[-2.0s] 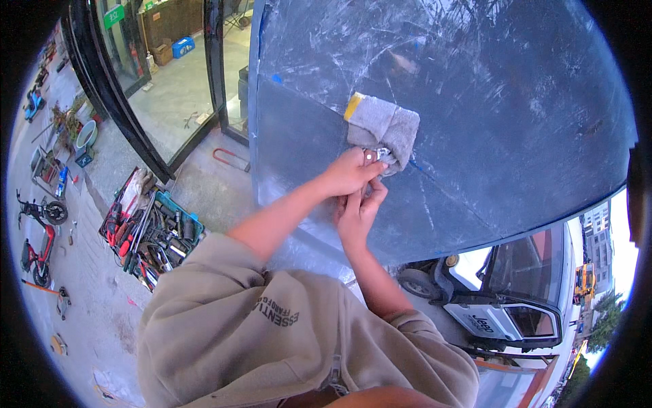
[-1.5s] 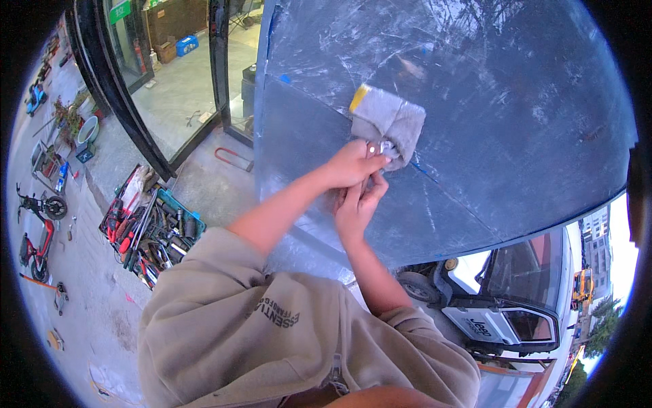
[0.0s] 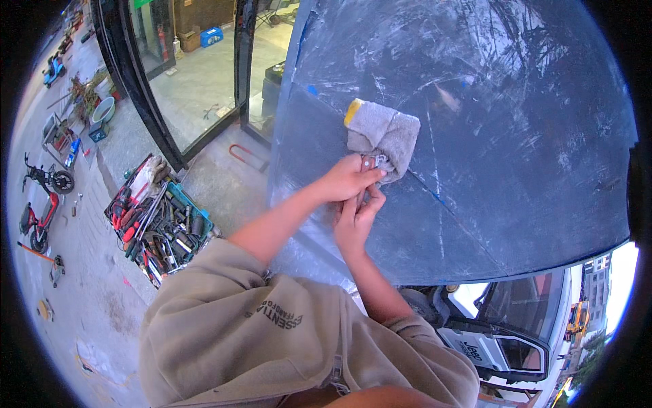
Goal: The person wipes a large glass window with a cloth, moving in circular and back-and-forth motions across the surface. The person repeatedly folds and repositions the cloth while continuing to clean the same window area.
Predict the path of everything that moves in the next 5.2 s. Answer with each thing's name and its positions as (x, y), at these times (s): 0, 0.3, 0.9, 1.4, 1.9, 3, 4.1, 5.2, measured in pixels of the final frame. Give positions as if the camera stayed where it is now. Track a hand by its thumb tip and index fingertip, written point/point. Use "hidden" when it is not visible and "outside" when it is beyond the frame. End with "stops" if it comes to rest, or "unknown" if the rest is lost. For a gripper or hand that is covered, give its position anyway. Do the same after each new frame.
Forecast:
grey cloth with yellow edge: (385, 135) (392, 65) (363, 25) (342, 67) (327, 103) (351, 134) (361, 142) (392, 118)
wooden-handled scraper: (367, 169) (373, 97) (345, 56) (328, 102) (320, 137) (349, 187) hidden (351, 190)
left hand: (381, 173)/(378, 177) (394, 107)/(389, 117) (364, 65)/(356, 80) (346, 104)/(336, 118) (335, 136)/(329, 145) (364, 189)/(345, 200) (353, 139)/(347, 140) (389, 129)/(389, 149)
right hand: (351, 189)/(365, 183) (354, 127)/(363, 118) (328, 87)/(341, 80) (314, 125)/(332, 114) (310, 159)/(325, 149) (338, 213)/(350, 203) (358, 262)/(360, 255) (335, 189)/(383, 140)

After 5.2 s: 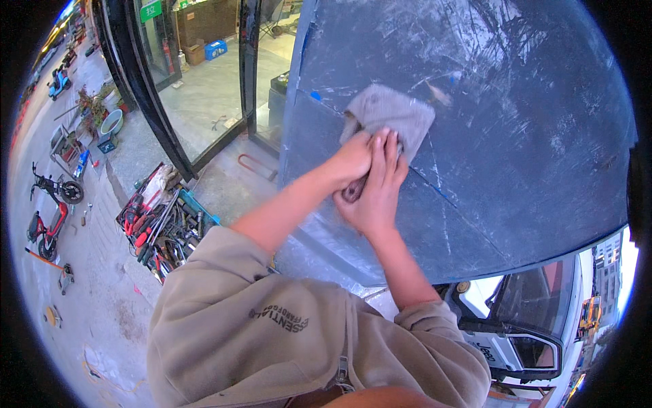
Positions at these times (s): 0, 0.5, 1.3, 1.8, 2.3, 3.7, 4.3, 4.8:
grey cloth with yellow edge: (390, 116) (390, 108) (423, 88) (450, 84) (473, 86) (473, 81) (491, 43) (486, 46)
wooden-handled scraper: (356, 187) (355, 180) (384, 170) (413, 170) (433, 168) (436, 164) (453, 120) (439, 122)
left hand: (388, 127)/(390, 147) (379, 124)/(379, 143) (431, 106)/(418, 123) (460, 109)/(444, 128) (483, 113)/(468, 127) (481, 108)/(474, 106) (503, 71)/(483, 84) (492, 81)/(474, 86)
right hand: (340, 187)/(382, 137) (341, 172)/(381, 132) (370, 156)/(426, 122) (404, 154)/(459, 119) (427, 151)/(483, 119) (431, 144)/(486, 112) (445, 105)/(499, 65) (433, 110)/(488, 69)

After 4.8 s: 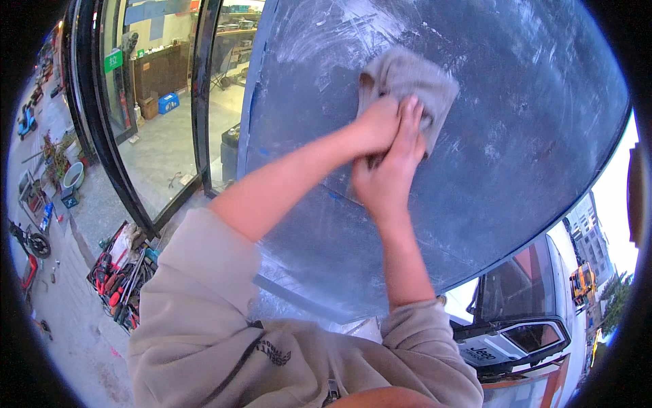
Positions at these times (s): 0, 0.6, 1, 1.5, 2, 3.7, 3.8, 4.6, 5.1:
grey cloth with yellow edge: (410, 83) (395, 58) (401, 53) (394, 44) (386, 44) (368, 101) (369, 97) (343, 233) (347, 254)
wooden-handled scraper: (375, 160) (366, 131) (369, 129) (360, 118) (353, 119) (340, 178) (340, 175) (347, 262) (349, 299)
left hand: (418, 112)/(405, 120) (410, 93)/(396, 96) (411, 99)/(402, 91) (404, 86)/(398, 78) (396, 81)/(388, 82) (383, 125)/(377, 125) (384, 126)/(378, 123) (342, 258)/(335, 260) (352, 284)/(345, 278)
right hand: (367, 151)/(411, 105) (359, 125)/(400, 75) (361, 123)/(405, 71) (351, 115)/(394, 61) (344, 114)/(389, 60) (333, 164)/(376, 116) (333, 165)/(376, 116) (316, 283)/(341, 258) (340, 302)/(358, 286)

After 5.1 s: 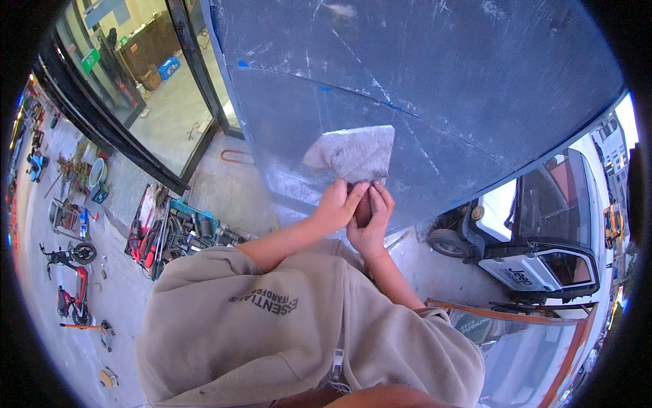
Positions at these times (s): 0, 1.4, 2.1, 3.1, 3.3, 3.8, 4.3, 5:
grey cloth with yellow edge: (356, 153) (384, 149) (372, 115) outside outside outside outside outside
wooden-handled scraper: (363, 204) (419, 188) (426, 165) (379, 1) (369, 13) outside outside outside
left hand: (364, 186)/(357, 181) (306, 159)/(304, 152) (352, 48)/(368, 39) outside outside outside outside outside
right hand: (355, 209)/(369, 188) (418, 206)/(425, 174) (431, 185)/(427, 143) outside outside outside outside outside

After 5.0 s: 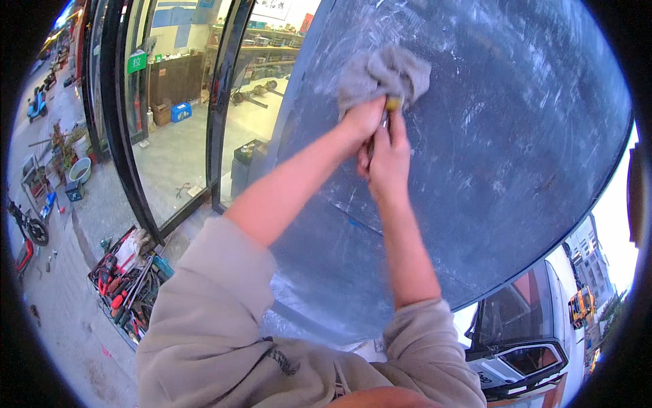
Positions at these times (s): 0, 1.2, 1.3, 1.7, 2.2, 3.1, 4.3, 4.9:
grey cloth with yellow edge: (384, 75) (375, 82) (376, 52) (367, 52) (364, 72) (335, 65) outside (333, 35)
wooden-handled scraper: (376, 133) (367, 140) (368, 112) (359, 108) (333, 133) hidden hidden hidden
left hand: (388, 93)/(396, 117) (375, 85)/(383, 97) (377, 65)/(387, 88) (370, 58)/(379, 77) (358, 80)/(361, 91) (331, 59)/(330, 49) outside (331, 28)/(320, 13)
right hand: (379, 125)/(386, 103) (368, 123)/(370, 103) (370, 95)/(372, 74) (359, 90)/(367, 70) (339, 147)/(347, 124) (381, 264)/(378, 260) (456, 240)/(456, 235) (452, 243)/(452, 238)

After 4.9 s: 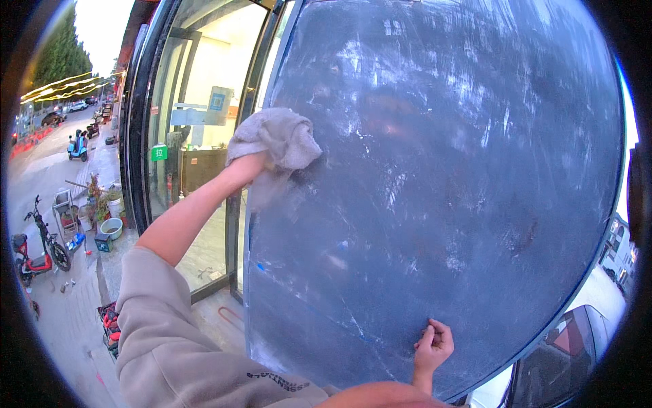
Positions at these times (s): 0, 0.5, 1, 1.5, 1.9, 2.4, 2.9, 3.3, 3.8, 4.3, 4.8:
grey cloth with yellow edge: (276, 141) (311, 68) (341, 40) (335, 153) (386, 152) (395, 142) (401, 131) (399, 31) (392, 42) (380, 49) (353, 187)
wooden-handled scraper: hidden hidden hidden (301, 219) (357, 227) hidden hidden hidden hidden hidden hidden
left hand: (269, 135)/(266, 122) (303, 69)/(303, 67) (342, 41)/(337, 38) (330, 163)/(333, 168) (391, 160)/(405, 157) (377, 204)/(377, 197) (287, 319)/(295, 315) (273, 334)/(282, 333) (271, 332)/(277, 335) (272, 335)/(278, 337) (257, 338)/(262, 340)
right hand: (429, 329)/(428, 324) (427, 329)/(426, 325) (425, 326)/(424, 322) (390, 320)/(404, 300) (352, 244)/(378, 190) (418, 189)/(418, 158) (422, 163)/(416, 140) (421, 62)/(417, 51) (419, 70)/(412, 54) (404, 69)/(400, 57) (378, 229)/(368, 206)

